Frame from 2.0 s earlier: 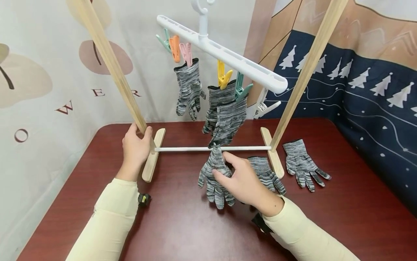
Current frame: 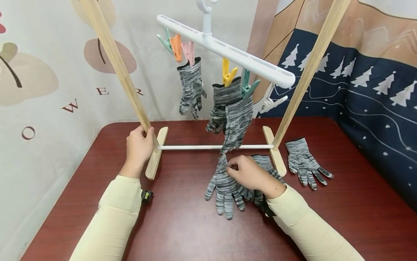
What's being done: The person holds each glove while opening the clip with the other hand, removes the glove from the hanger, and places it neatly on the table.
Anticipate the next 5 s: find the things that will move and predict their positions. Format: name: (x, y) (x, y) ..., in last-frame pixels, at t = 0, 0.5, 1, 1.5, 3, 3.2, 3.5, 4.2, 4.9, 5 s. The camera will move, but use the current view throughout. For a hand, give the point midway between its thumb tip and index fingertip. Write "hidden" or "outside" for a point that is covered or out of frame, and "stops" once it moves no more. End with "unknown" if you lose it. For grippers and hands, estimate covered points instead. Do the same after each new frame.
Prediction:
gray knit glove: (238, 123) (238, 123) (238, 123) (238, 123) (237, 139) (235, 137) (229, 143) (226, 148) stops
white plastic hanger with colored clips: (218, 48) (218, 48) (218, 48) (218, 48) (217, 50) (217, 50) (212, 50) (210, 51) stops
left hand: (146, 129) (147, 129) (147, 128) (147, 129) (146, 129) (146, 129) (146, 128) (147, 117) (213, 103) (215, 100)
right hand: (225, 173) (225, 177) (228, 177) (228, 166) (234, 120) (232, 122) (225, 126) (220, 131) stops

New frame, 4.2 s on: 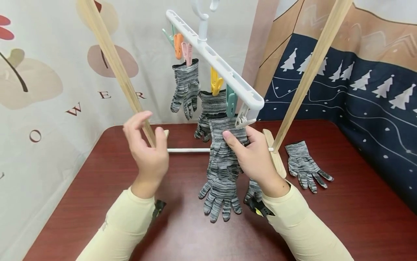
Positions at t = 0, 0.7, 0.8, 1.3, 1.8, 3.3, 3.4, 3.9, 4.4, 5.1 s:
gray knit glove: (225, 150) (222, 151) (222, 151) (224, 151) (224, 152) (218, 153) (217, 151) (205, 154) (187, 170) (178, 185)
white plastic hanger with colored clips: (208, 55) (207, 55) (207, 55) (208, 55) (210, 56) (214, 45) stops
left hand: (147, 120) (212, 106) (214, 103) (227, 89) (228, 87) (136, 112) (132, 109) (145, 123) stops
right hand: (219, 134) (216, 133) (217, 133) (217, 134) (215, 136) (210, 140) (208, 138) (204, 151) (188, 167) (179, 176)

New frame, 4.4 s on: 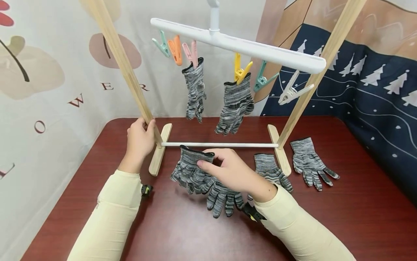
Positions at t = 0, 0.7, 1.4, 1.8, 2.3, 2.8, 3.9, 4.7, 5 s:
gray knit glove: (192, 170) (183, 184) (175, 203) (179, 198) (181, 196) (182, 196) (176, 196) stops
right hand: (192, 166) (183, 175) (178, 186) (182, 181) (184, 181) (185, 175) (183, 171) (202, 140) (222, 123)

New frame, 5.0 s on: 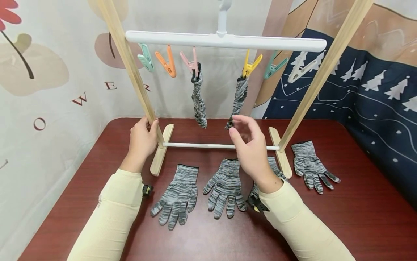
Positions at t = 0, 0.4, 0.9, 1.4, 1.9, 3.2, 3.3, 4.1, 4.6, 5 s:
gray knit glove: (239, 99) (239, 99) (239, 99) (239, 99) (239, 99) (237, 102) (238, 102) (234, 104) (233, 110) (232, 116)
right hand: (224, 124) (236, 115) (237, 114) (236, 113) (242, 95) (241, 81) (241, 81) (239, 83) (234, 91) (230, 97)

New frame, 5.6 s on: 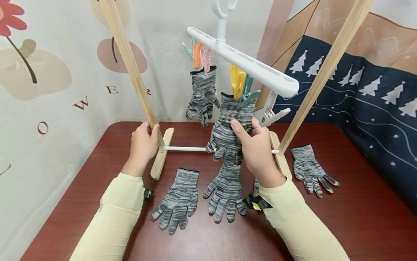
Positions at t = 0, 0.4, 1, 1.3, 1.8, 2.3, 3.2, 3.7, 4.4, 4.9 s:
gray knit glove: (230, 127) (235, 127) (233, 129) (233, 129) (233, 130) (232, 130) (228, 133) (225, 136) (220, 139) (218, 139)
left hand: (151, 124) (151, 123) (145, 103) (200, 96) (231, 72) (239, 72) (206, 81) (141, 104) (154, 128) (154, 131)
right hand: (227, 117) (232, 117) (232, 116) (232, 117) (233, 117) (230, 119) (227, 121) (221, 124) (216, 128) (215, 130)

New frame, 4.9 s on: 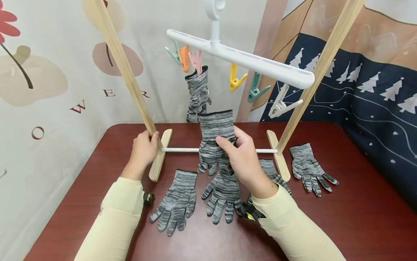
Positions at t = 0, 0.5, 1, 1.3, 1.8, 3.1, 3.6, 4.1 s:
gray knit glove: (214, 141) (216, 140) (214, 144) (216, 145) (225, 145) (254, 167) (300, 165) (329, 164)
right hand: (211, 132) (211, 131) (208, 136) (210, 136) (220, 137) (249, 155) (294, 149) (321, 147)

